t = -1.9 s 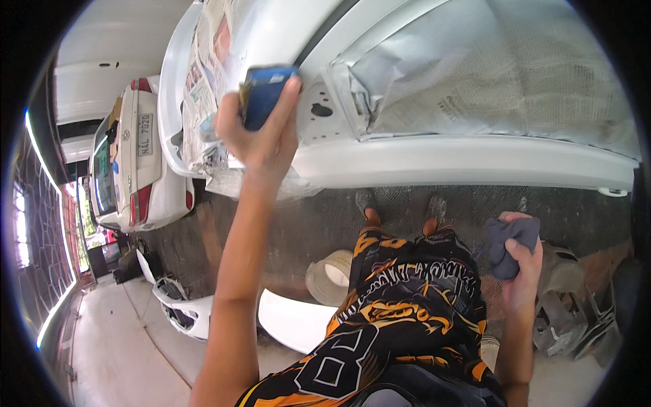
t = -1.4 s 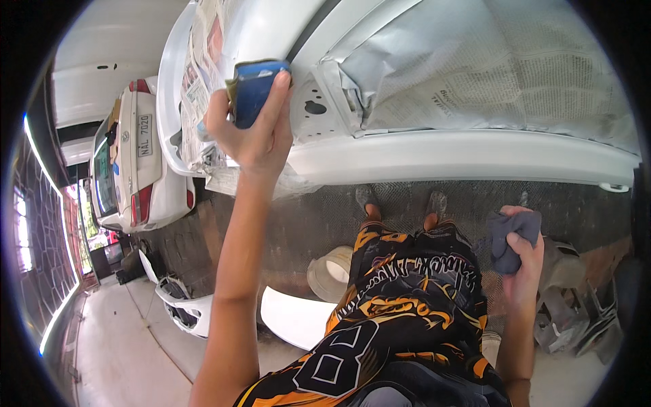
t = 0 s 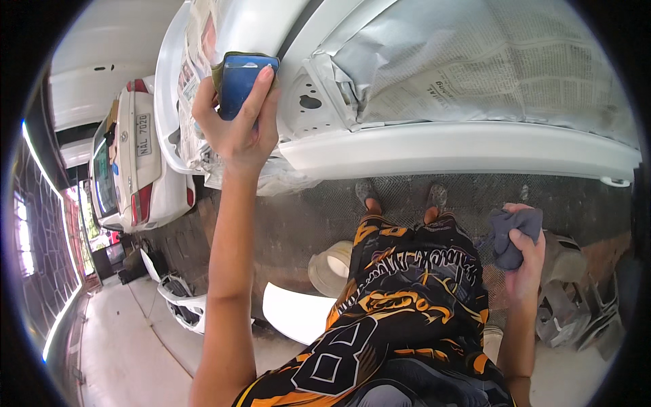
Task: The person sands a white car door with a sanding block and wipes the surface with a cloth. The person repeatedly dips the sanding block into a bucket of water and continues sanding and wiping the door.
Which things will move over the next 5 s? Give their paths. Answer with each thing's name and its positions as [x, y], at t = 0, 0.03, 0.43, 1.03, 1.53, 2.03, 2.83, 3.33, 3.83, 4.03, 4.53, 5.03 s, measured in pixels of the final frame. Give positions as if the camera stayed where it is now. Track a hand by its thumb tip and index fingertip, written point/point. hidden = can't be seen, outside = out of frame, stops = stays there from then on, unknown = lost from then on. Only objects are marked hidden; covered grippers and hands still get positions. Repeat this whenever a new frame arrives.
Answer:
blue sanding block with sandpaper: [245, 84] [243, 88] [242, 77] [242, 93] [245, 84] [192, 149] [176, 213] [190, 208] [213, 244] [269, 275] [342, 270] [348, 260]
gray cloth: [514, 236] [514, 237] [511, 231] [508, 234] [502, 235] [482, 224] [252, 158] [269, 136] [283, 213] [342, 231] [425, 248] [422, 265]
left hand: [270, 97]/[266, 78] [269, 97]/[265, 78] [268, 93]/[261, 72] [273, 93]/[268, 76] [273, 90]/[271, 76] [223, 139]/[199, 129] [182, 211]/[156, 202] [173, 199]/[179, 169] [189, 234]/[205, 209] [253, 272]/[264, 259] [347, 270]/[340, 267] [341, 258]/[346, 254]
right hand: [516, 235]/[513, 209] [516, 235]/[513, 210] [513, 228]/[510, 202] [509, 229]/[507, 203] [502, 233]/[502, 209] [487, 237]/[493, 197] [242, 148]/[265, 129] [260, 125]/[308, 104] [278, 180]/[270, 189] [333, 208]/[325, 219] [424, 233]/[417, 242] [420, 255]/[420, 255]

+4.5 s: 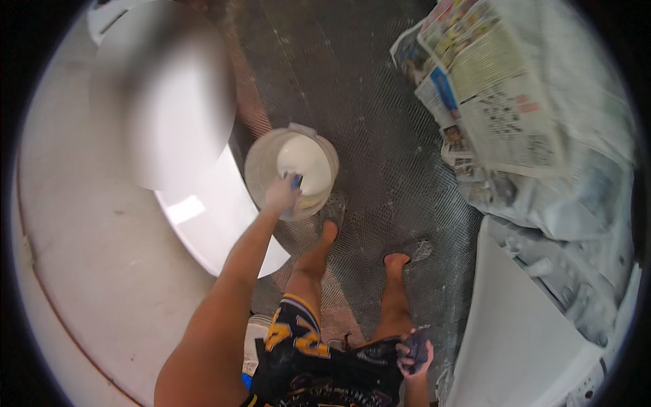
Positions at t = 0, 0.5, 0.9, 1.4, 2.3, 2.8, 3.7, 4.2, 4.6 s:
blue sanding block with sandpaper: [295, 183] [309, 179] [268, 186] [323, 182] [299, 195] [220, 191] [292, 259] [403, 3] hidden
gray cloth: [415, 349] [391, 349] [378, 326] [380, 333] [396, 343] [416, 374] outside outside outside
left hand: [298, 194]/[296, 175] [308, 168]/[316, 170] [257, 163]/[285, 167] [320, 186]/[322, 179] [301, 179]/[312, 185] [234, 203]/[233, 193] [395, 241]/[364, 106] [471, 54]/outside unknown
right hand: [430, 342]/[415, 333] [403, 344]/[395, 332] [389, 311]/[383, 306] [388, 320]/[383, 317] [407, 327]/[402, 320] [429, 369]/[425, 351] outside outside outside

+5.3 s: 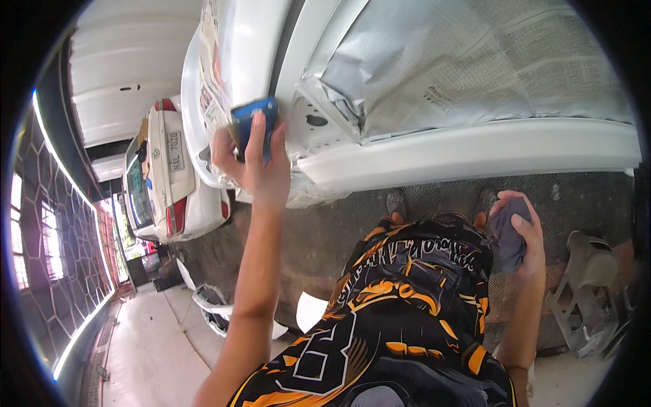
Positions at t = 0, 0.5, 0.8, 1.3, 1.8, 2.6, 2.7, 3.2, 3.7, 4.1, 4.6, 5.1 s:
blue sanding block with sandpaper: [255, 127] [260, 111] [256, 101] [251, 102] [257, 128] [214, 213] [225, 230] [238, 247] [246, 239] [250, 235] [295, 214] [327, 279]
gray cloth: [510, 233] [490, 229] [498, 229] [485, 237] [554, 279] [291, 78] [282, 97] [295, 72] [275, 153] [275, 146] [576, 210] [630, 189]
left hand: [285, 121]/[263, 112] [285, 117]/[266, 104] [284, 109]/[262, 92] [280, 102]/[258, 87] [286, 121]/[261, 108] [234, 206]/[201, 205] [242, 222]/[211, 221] [250, 241]/[226, 239] [258, 236]/[233, 232] [246, 233]/[232, 222] [252, 210]/[273, 174] [290, 277]/[306, 243]
right hand: [516, 218]/[502, 195] [501, 221]/[491, 203] [518, 212]/[490, 200] [514, 220]/[480, 215] [571, 270]/[569, 272] [269, 86]/[309, 81] [262, 103]/[299, 94] [278, 56]/[303, 62] [268, 131]/[277, 130] [269, 109]/[272, 102] [598, 187]/[584, 162] unknown

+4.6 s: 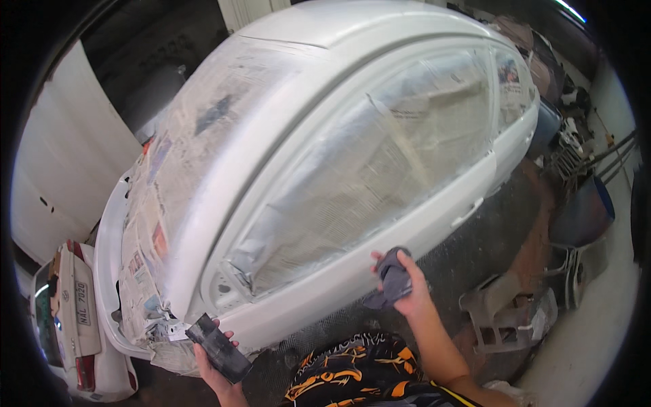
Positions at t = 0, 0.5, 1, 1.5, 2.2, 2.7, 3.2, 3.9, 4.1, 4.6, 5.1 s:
blue sanding block with sandpaper: [219, 348] [253, 389] outside outside outside outside outside outside outside outside hidden
gray cloth: [393, 278] [471, 228] [457, 228] [466, 249] [592, 266] hidden hidden hidden hidden outside [497, 301]
white car door with papered window: [381, 229] [381, 229] [352, 226] [359, 235] [542, 348] outside outside outside outside outside outside
left hand: [190, 343]/[200, 322] [227, 389]/[231, 367] outside outside outside outside outside outside outside outside unknown
right hand: [398, 257]/[385, 252] [466, 227]/[467, 210] [458, 224]/[451, 207] [466, 247]/[461, 225] [589, 261]/[583, 242] [581, 379]/[579, 374] unknown

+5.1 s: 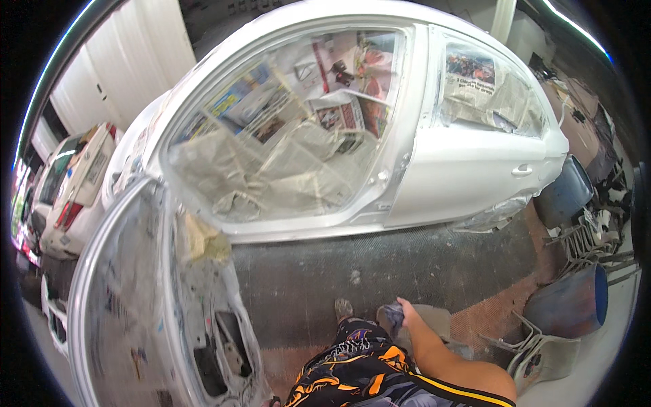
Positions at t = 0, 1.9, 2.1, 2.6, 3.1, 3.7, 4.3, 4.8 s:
blue sanding block with sandpaper: hidden [242, 49] [256, 39] [249, 42] [243, 45] [246, 43] [246, 47] [242, 50]
gray cloth: [391, 317] [315, 126] [321, 125] [335, 125] [335, 130] [341, 139] [344, 151] [348, 153]
right hand: [397, 298]/[387, 304] [313, 123]/[316, 119] [320, 122]/[321, 120] [335, 118]/[335, 119] [336, 122]/[335, 122] [345, 129]/[343, 132] [349, 143]/[347, 145] [353, 144]/[350, 147]

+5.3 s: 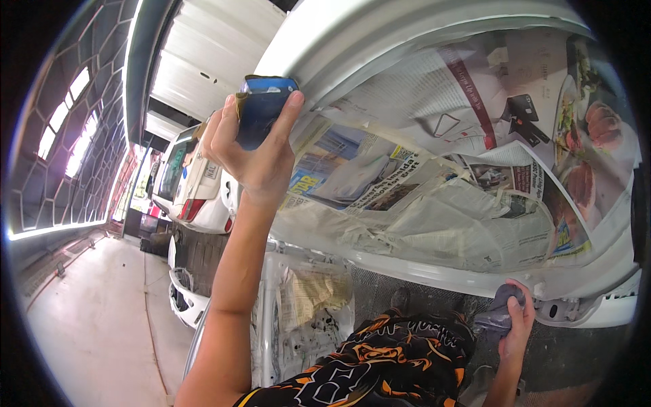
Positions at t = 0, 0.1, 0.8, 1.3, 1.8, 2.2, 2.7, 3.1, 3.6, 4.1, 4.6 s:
blue sanding block with sandpaper: [262, 110] [255, 123] [264, 111] [268, 95] [263, 99] [261, 100] [261, 101] [262, 98] [263, 109] [258, 124] [254, 122]
gray cloth: [498, 309] [498, 315] [500, 317] [500, 317] [503, 319] [503, 316] [506, 316] [501, 312] [508, 317] [510, 317] [519, 310]
right hand: [512, 300]/[511, 285] [510, 302]/[510, 285] [513, 307]/[512, 291] [516, 307]/[514, 293] [520, 306]/[517, 293] [518, 305]/[515, 290] [523, 304]/[519, 291] [517, 301]/[515, 288] [525, 303]/[523, 291] [525, 301]/[521, 290] [533, 293]/[529, 281]

